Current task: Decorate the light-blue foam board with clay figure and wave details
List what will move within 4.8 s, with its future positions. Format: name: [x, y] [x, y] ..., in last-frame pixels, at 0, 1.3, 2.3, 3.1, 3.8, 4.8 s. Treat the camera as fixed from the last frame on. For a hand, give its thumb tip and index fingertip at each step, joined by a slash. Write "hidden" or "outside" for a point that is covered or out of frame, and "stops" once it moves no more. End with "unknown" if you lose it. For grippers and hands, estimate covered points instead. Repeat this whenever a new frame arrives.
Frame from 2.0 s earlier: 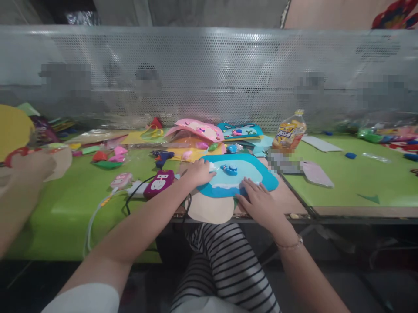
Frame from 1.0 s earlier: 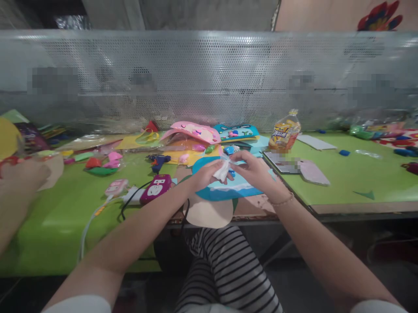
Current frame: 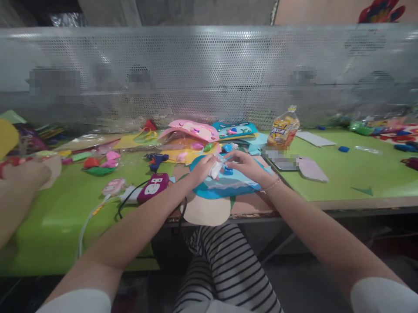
white clay in clear plastic wrap: [215, 169] [215, 173] [214, 173] [217, 171] [216, 172] [206, 159]
left hand: [218, 157]/[220, 162] [219, 161]/[219, 165] [219, 160]/[216, 167] [217, 161]/[215, 168] [216, 158]/[213, 167] [203, 168]/[207, 169]
right hand: [224, 165]/[223, 162] [220, 164]/[220, 168] [220, 164]/[222, 170] [219, 166]/[222, 170] [221, 164]/[226, 170] [235, 193]/[235, 191]

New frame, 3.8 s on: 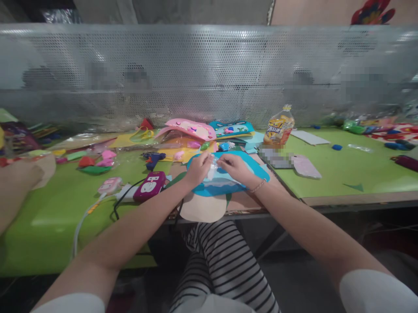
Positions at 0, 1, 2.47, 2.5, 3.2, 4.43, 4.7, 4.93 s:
white clay in clear plastic wrap: [212, 169] [203, 156] [189, 172] stops
left hand: [213, 156]/[210, 164] [200, 166]/[204, 167] [223, 204]/[222, 185] [223, 205]/[221, 185] [217, 208]/[211, 186] [254, 213]/[239, 190] stops
right hand: [217, 161]/[223, 168] [231, 191]/[231, 188] [232, 203]/[232, 183] [232, 203]/[232, 184] [250, 196]/[250, 183] unknown

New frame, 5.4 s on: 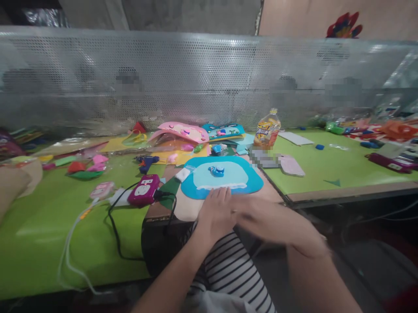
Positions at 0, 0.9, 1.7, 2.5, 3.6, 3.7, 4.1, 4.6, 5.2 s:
white clay in clear plastic wrap: [183, 175] [183, 175] [183, 175] [183, 175] [183, 175] [183, 175] [183, 175] [194, 169] [208, 175]
left hand: [242, 209]/[232, 190] [219, 202]/[210, 188] [219, 203]/[210, 187] [242, 201]/[232, 185] [218, 205]/[211, 188] [218, 205]/[210, 187] [209, 202]/[206, 184] [193, 175]/[195, 169] [211, 163]/[215, 170]
right hand: [235, 201]/[229, 195] [235, 192]/[233, 184] [235, 192]/[233, 184] [239, 194]/[237, 182] [236, 196]/[232, 186] [236, 196]/[232, 185] [236, 195]/[232, 186] [236, 195]/[233, 186] [213, 162]/[214, 163]

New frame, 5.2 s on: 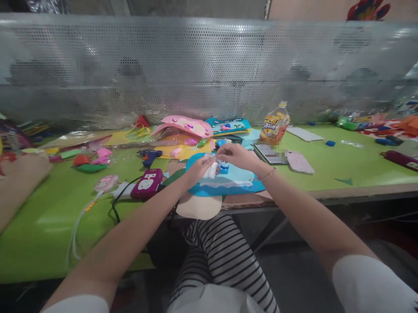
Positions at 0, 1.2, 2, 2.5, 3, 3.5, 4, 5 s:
white clay in clear plastic wrap: [211, 170] [208, 159] stops
left hand: [215, 158]/[219, 165] [224, 185]/[228, 181] [249, 198]/[242, 182] [269, 212]/[266, 193] [261, 201]/[263, 215] [251, 187]/[247, 190] [242, 198]/[232, 186] [198, 142]/[203, 138]
right hand: [217, 156]/[218, 158] [251, 170]/[242, 171] [251, 193]/[245, 183] [289, 155]/[273, 139] [267, 151]/[253, 149] [248, 180]/[254, 189] [240, 190]/[235, 182] [240, 191]/[236, 180]

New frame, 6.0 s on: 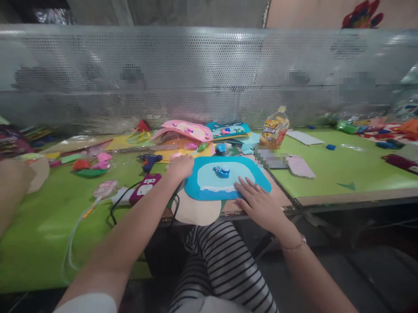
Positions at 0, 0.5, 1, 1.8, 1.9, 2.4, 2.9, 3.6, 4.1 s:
left hand: [193, 169]/[194, 164] [204, 172]/[200, 172] [202, 172]/[199, 169] [208, 192]/[205, 167] stops

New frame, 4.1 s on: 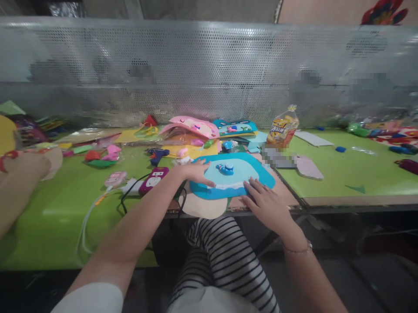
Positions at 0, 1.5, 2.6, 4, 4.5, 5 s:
left hand: [215, 189]/[211, 163] [220, 188]/[214, 165] [219, 177]/[214, 161] [210, 172]/[200, 164] stops

